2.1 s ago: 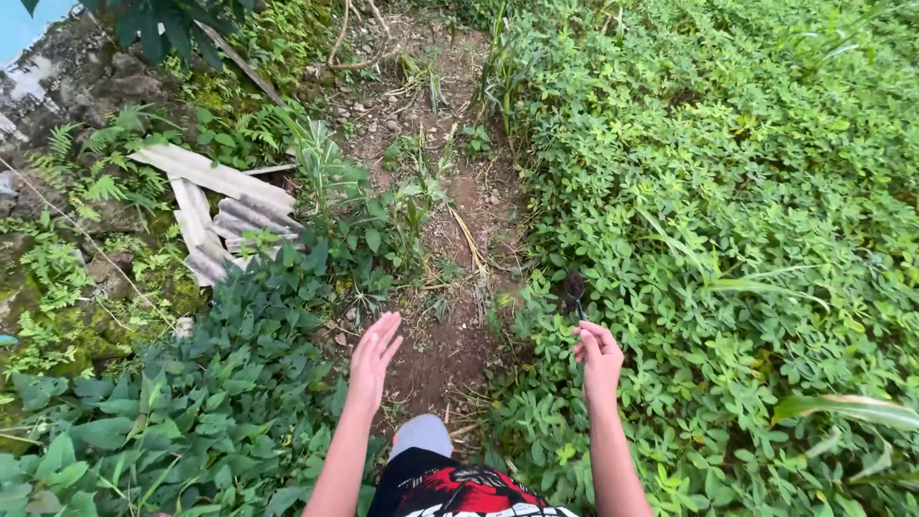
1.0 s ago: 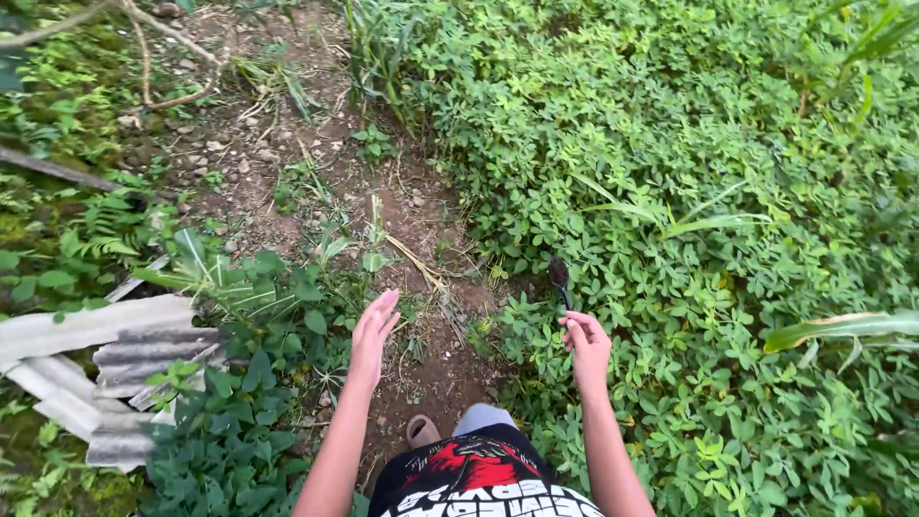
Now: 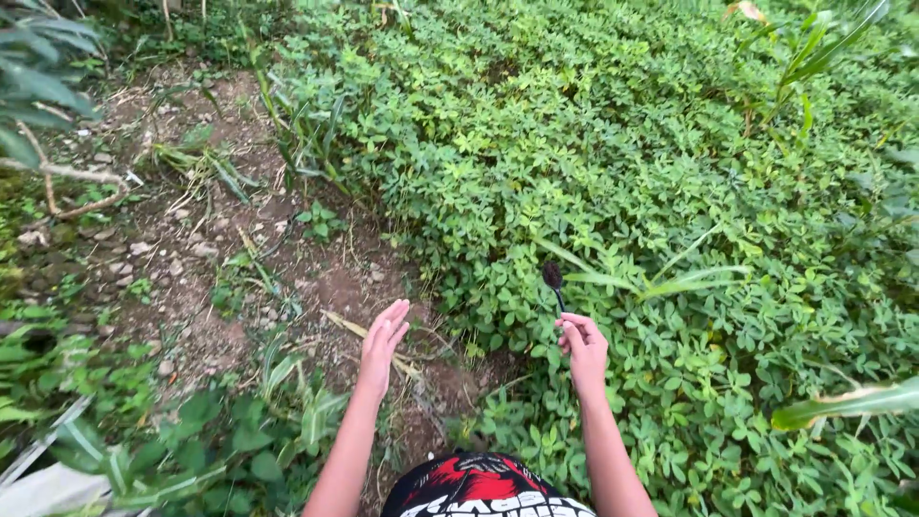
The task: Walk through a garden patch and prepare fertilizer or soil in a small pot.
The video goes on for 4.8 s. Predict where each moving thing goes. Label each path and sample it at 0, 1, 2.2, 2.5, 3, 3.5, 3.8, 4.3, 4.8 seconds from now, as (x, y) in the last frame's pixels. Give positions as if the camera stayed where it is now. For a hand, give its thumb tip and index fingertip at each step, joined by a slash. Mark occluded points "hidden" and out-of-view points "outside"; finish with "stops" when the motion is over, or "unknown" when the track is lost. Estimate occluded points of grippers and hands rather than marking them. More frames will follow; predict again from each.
dark metal spoon: (556, 286) (544, 242) (533, 224) (532, 246) (513, 273) (493, 270) (486, 264) (483, 261) (507, 270)
left hand: (388, 320)/(400, 300) (388, 236)/(403, 225) (434, 229)/(440, 223) (448, 258)/(450, 252) (457, 284)/(457, 281) (456, 292)/(454, 288) (460, 278)/(456, 276) (463, 268)/(458, 268) (455, 281)/(453, 281)
right hand: (567, 322)/(562, 314) (548, 280)/(544, 271) (544, 248)/(540, 244) (544, 266)/(540, 262) (525, 284)/(521, 281) (503, 280)/(499, 277) (496, 268)/(492, 268) (497, 264)/(491, 264) (519, 273)/(513, 272)

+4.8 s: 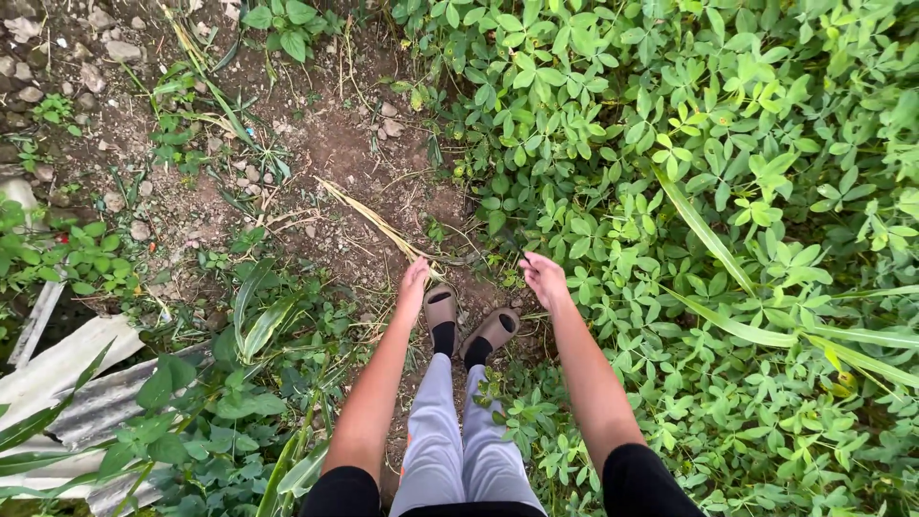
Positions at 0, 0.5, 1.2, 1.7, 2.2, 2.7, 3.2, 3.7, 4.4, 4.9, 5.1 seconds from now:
dark metal spoon: (514, 247) (562, 223) (765, 202) outside outside outside outside outside outside outside outside
left hand: (427, 264)/(425, 252) (414, 230)/(417, 215) (334, 123)/(364, 75) outside outside/(673, 494) outside outside outside outside outside outside
right hand: (533, 258)/(525, 250) (578, 253)/(571, 244) (761, 273)/(751, 250) outside/(916, 368) outside outside outside outside outside outside outside

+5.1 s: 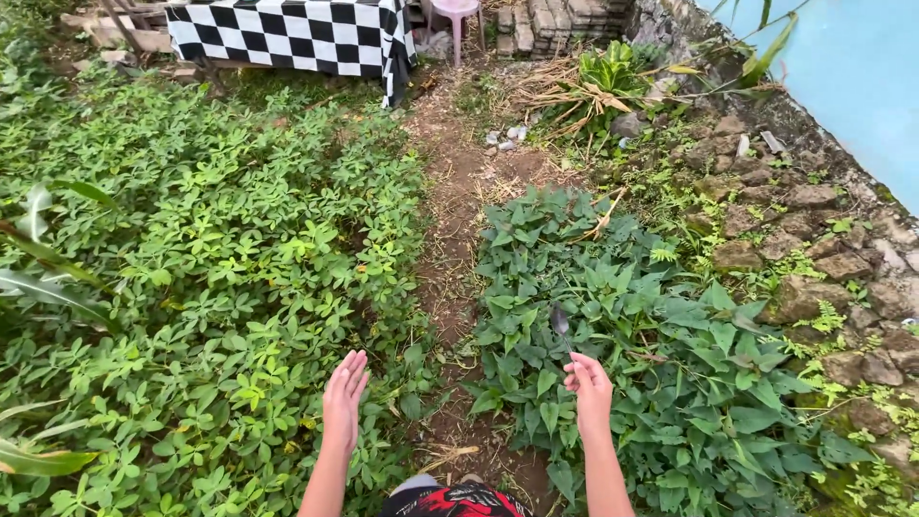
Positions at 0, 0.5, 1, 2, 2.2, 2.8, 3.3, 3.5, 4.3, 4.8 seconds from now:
dark metal spoon: (563, 332) (532, 315) (511, 253) (512, 178) (518, 163) (539, 161) (520, 136) (508, 107) (485, 79) (481, 47)
left hand: (344, 370)/(355, 352) (345, 344)/(354, 327) (321, 303)/(330, 290) (357, 204)/(364, 196) (375, 183)/(381, 176) (416, 165)/(421, 162) (410, 150)/(414, 148) (403, 127)/(407, 127) (367, 86)/(372, 86) (376, 53)/(379, 53)
right hand: (578, 363)/(572, 353) (545, 341)/(540, 332) (524, 279)/(519, 273) (526, 196)/(523, 192) (533, 182)/(529, 178) (552, 175)/(548, 173) (535, 148)/(530, 147) (523, 118)/(518, 117) (497, 86)/(493, 86) (493, 55)/(489, 55)

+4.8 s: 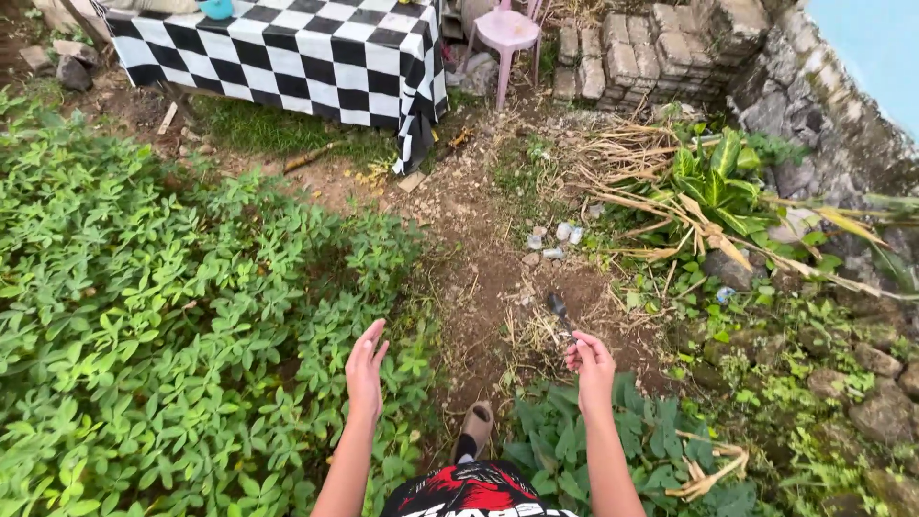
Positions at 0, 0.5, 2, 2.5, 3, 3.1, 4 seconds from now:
dark metal spoon: (560, 313) (573, 251) (551, 144) (576, 115) (601, 68) (601, 68) (508, 23)
left hand: (365, 341)/(374, 322) (419, 262)/(427, 250) (417, 127)/(427, 124) (442, 103)/(449, 99) (473, 73)/(477, 70) (476, 72)/(479, 69) (439, 61)/(438, 59)
right hand: (580, 341)/(573, 332) (591, 273)/(585, 266) (560, 164)/(557, 160) (585, 132)/(582, 129) (612, 88)/(608, 86) (612, 86)/(608, 84) (529, 38)/(523, 36)

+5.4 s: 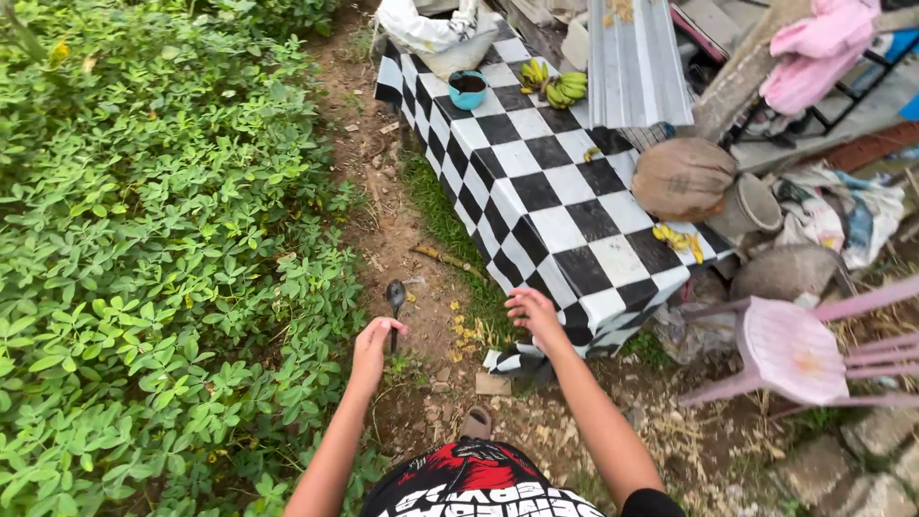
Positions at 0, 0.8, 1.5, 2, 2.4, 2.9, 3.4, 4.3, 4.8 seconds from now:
dark metal spoon: (395, 307) (359, 234) (329, 167) (324, 144) (306, 120) (303, 90) (291, 45) (393, 10) (439, 3)
left hand: (386, 321)/(401, 328) (356, 245)/(369, 249) (327, 175)/(337, 182) (324, 149)/(334, 153) (309, 126)/(320, 128) (308, 96)/(317, 97) (291, 53)/(302, 57) (388, 18)/(401, 21) (434, 10)/(448, 12)
right hand: (519, 296)/(511, 293) (495, 252)/(496, 257) (457, 201)/(455, 208) (435, 170)/(433, 176) (450, 147)/(445, 148) (429, 89)/(432, 88) (412, 64)/(410, 63) (451, 61)/(450, 61) (473, 48)/(470, 50)

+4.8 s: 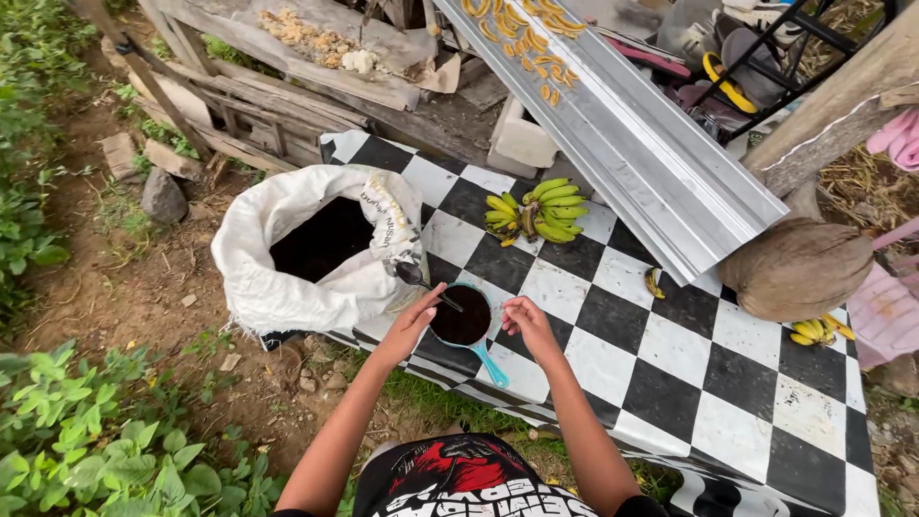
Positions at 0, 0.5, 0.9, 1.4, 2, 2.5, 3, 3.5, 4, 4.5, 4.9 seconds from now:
dark metal spoon: (421, 281) (449, 272) (446, 275) (481, 286) (516, 262) (521, 256) (522, 255) (534, 249) (530, 249) (532, 258) (545, 265)
left hand: (433, 308)/(441, 284) (455, 301)/(468, 280) (445, 303)/(461, 287) (427, 279)/(437, 263) (466, 261)/(467, 243) (474, 253)/(470, 238) (481, 246)/(480, 229) (498, 229)/(501, 215) (476, 260)/(482, 253) (464, 282)/(468, 277) (464, 352)/(461, 362)
right hand: (510, 305)/(503, 306) (485, 292)/(471, 302) (464, 302)/(459, 307) (499, 303)/(497, 303) (523, 274)/(526, 274) (526, 266)/(527, 263) (529, 261)/(528, 260) (545, 261)/(543, 259) (545, 263)/(542, 261) (551, 273)/(547, 269) (563, 281)/(559, 279)

